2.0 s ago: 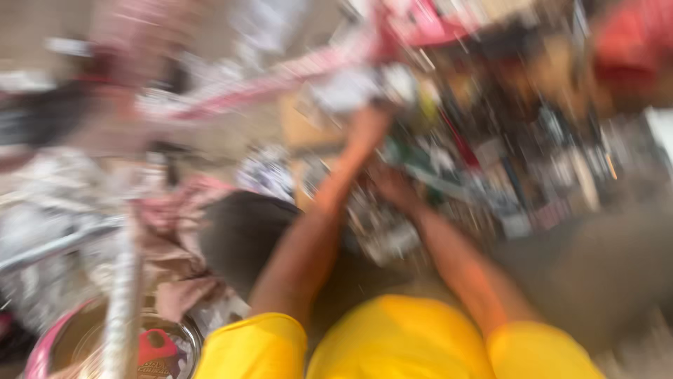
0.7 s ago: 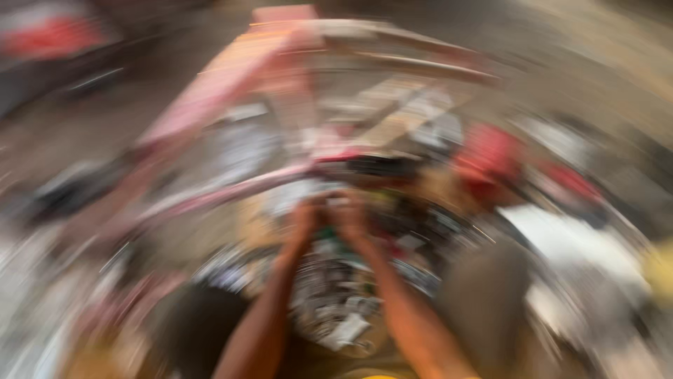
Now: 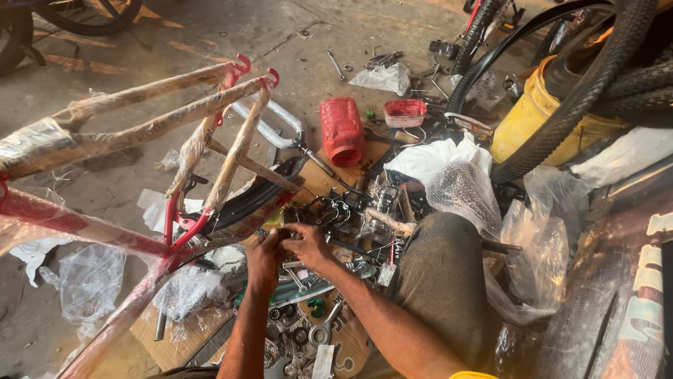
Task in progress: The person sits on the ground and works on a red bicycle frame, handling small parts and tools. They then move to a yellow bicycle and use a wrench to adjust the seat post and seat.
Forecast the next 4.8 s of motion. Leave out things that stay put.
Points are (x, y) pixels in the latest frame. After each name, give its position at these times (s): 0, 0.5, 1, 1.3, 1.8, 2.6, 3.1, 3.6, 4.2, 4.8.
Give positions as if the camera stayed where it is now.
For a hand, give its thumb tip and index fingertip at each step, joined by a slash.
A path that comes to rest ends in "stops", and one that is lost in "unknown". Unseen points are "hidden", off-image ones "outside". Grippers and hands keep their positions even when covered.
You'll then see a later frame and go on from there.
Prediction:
small dark metal bicycle part: (282, 235) (274, 239) (268, 241) (261, 238) hidden hidden (209, 284) (209, 282) (208, 285) (205, 287)
left hand: (273, 231)/(284, 232) (264, 237)/(273, 240) (257, 243)/(266, 244) (253, 239)/(264, 241) (247, 260)/(243, 255) (164, 301)/(174, 302) (184, 289)/(192, 293) (188, 285)/(197, 290) stops
right hand: (284, 246)/(286, 229) (275, 256)/(274, 237) (267, 257)/(268, 240) (272, 242)/(272, 237) (245, 254)/(235, 252) (197, 290)/(185, 294) (221, 276)/(208, 274) (221, 273)/(212, 269) (219, 276)/(211, 273) (212, 282)/(203, 278)

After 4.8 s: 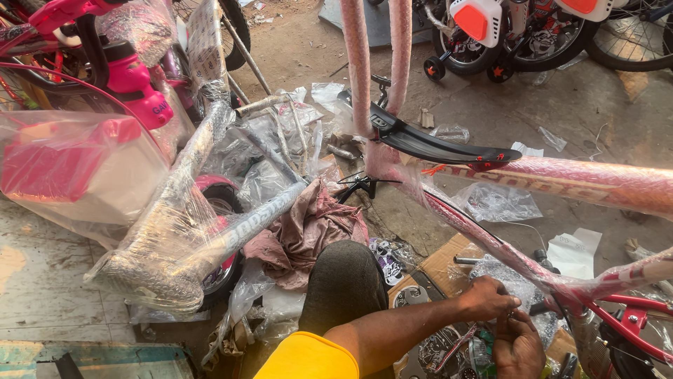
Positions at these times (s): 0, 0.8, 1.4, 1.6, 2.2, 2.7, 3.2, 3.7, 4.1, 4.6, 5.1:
left hand: (518, 302)/(508, 305) (515, 301)/(505, 303) (515, 301)/(505, 306) (514, 297)/(505, 301) (516, 303)/(507, 304) (512, 303)/(505, 303) (512, 303)/(507, 307) (520, 302)/(512, 306) (521, 305)/(515, 314) (510, 311)/(525, 304) (514, 303)/(517, 313)
right hand: (513, 317)/(519, 309) (513, 314)/(517, 309) (512, 311)/(516, 303) (509, 306)/(512, 297) (513, 315)/(517, 309) (510, 311)/(515, 307) (509, 312)/(513, 307) (516, 313)/(526, 313) (523, 327)/(530, 320) (524, 330)/(529, 320) (522, 333)/(529, 328)

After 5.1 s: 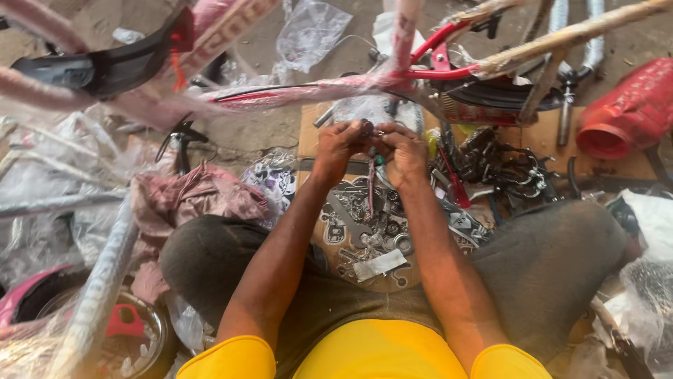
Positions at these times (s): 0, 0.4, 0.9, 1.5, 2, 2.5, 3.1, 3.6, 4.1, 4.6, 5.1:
small dark metal bicycle part: (366, 130) (373, 133) (398, 133) (405, 132) (394, 132) (396, 134) (395, 134) (399, 136) (385, 134) (394, 139) (394, 144)
left hand: (358, 123)/(368, 127) (370, 124)/(376, 132) (395, 122)/(395, 131) (402, 122)/(403, 132) (386, 125)/(392, 128) (389, 117)/(397, 130) (395, 123)/(398, 132) (399, 127)/(400, 137) (381, 118)/(388, 132) (391, 127)/(393, 139) (393, 133)/(393, 144)
right hand: (385, 136)/(386, 128) (382, 138)/(386, 130) (400, 136)/(404, 130) (407, 139)/(414, 134) (420, 148)/(417, 132) (417, 146)/(420, 135) (402, 141)/(409, 135) (402, 141)/(409, 138) (405, 156)/(397, 144) (400, 145)/(405, 139) (396, 149)/(404, 142)

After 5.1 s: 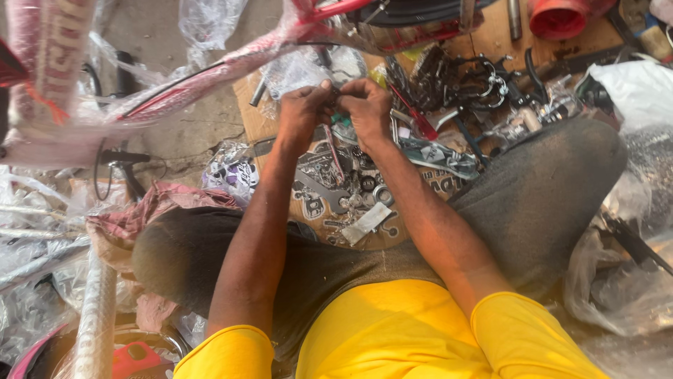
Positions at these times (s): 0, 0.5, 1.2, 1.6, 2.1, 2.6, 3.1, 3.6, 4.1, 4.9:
small clear plastic packet: hidden hidden (378, 112) (353, 90) (340, 101) (338, 102) (337, 102) (337, 103) (341, 102) (349, 100)
left hand: (326, 85)/(332, 97) (332, 85)/(338, 98) (330, 85)/(335, 97) (328, 78)/(335, 87) (323, 78)/(327, 87) (324, 78)/(329, 87) (323, 78)/(327, 86) (325, 79)/(329, 88) (326, 79)/(330, 87) (339, 77)/(341, 83)
right hand: (337, 102)/(342, 91) (411, 94)/(409, 84) (384, 109)/(382, 108) (366, 96)/(367, 83) (353, 100)/(345, 93) (346, 108)/(343, 104) (343, 116)/(342, 103) (343, 113)/(342, 105) (347, 114)/(347, 107) (355, 103)/(355, 102)

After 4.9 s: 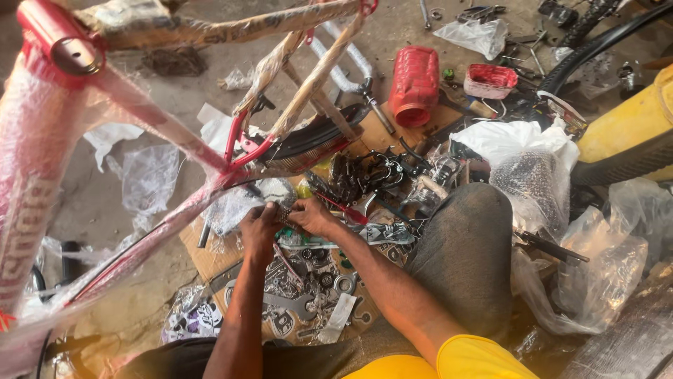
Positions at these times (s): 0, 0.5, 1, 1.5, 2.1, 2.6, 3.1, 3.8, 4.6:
small clear plastic packet: (285, 218) (285, 219) (288, 218) (289, 219) (286, 221) (292, 223) (314, 209) (321, 219) hidden
right hand: (291, 218)/(290, 218) (292, 215)/(291, 215) (299, 225)/(293, 214) (293, 222)/(291, 217) (293, 224)/(292, 219) (297, 220)/(294, 222) (318, 203)/(318, 201) (325, 215)/(323, 212) (286, 210)/(281, 206)

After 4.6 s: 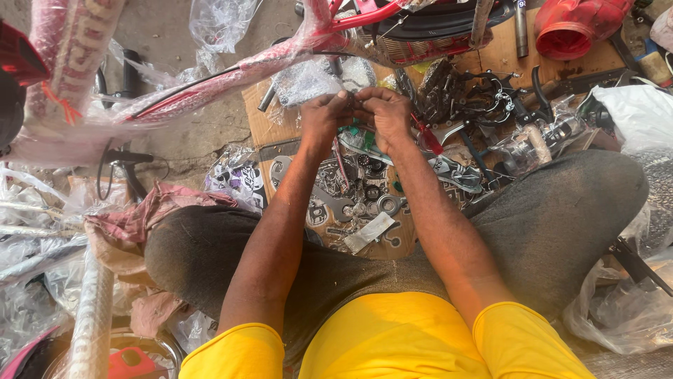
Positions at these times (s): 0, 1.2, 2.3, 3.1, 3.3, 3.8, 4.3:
small dark metal bicycle part: (352, 103) (374, 107) (353, 110) (352, 105) (357, 111) (360, 121) (365, 118)
small clear plastic packet: hidden hidden (391, 135) (420, 105) (533, 50) (564, 93) hidden
left hand: (342, 93)/(350, 99) (371, 93)/(370, 98) (359, 113)/(352, 100) (365, 108)/(357, 100) (371, 116)/(366, 111) (373, 126)/(368, 120) (379, 122)/(372, 115)
right hand: (364, 102)/(361, 95) (384, 107)/(393, 90) (379, 156)/(386, 152) (429, 99)/(429, 104) (537, 57)/(534, 62) (573, 90)/(574, 92) (583, 92)/(583, 98)

